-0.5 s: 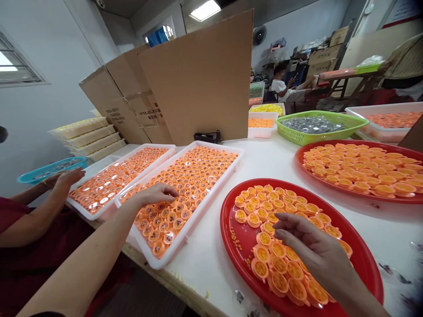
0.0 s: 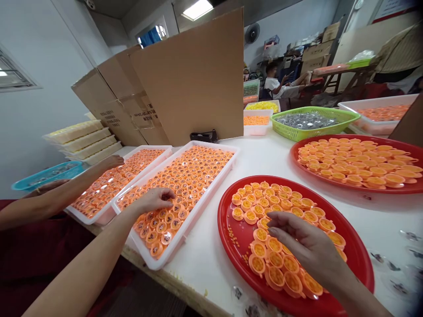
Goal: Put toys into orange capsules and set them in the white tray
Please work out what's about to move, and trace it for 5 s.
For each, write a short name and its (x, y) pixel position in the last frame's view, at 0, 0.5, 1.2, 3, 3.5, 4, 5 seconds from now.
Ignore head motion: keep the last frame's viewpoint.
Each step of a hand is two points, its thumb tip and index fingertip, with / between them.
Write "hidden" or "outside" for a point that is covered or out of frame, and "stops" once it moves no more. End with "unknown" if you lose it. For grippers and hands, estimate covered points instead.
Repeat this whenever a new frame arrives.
orange capsule: (237, 213) (237, 213) (237, 219) hidden (265, 215) stops
left hand: (173, 205)/(175, 200) (195, 197)/(197, 193) (242, 222)/(236, 218) unknown
right hand: (272, 229)/(269, 216) (278, 224)/(275, 214) outside unknown

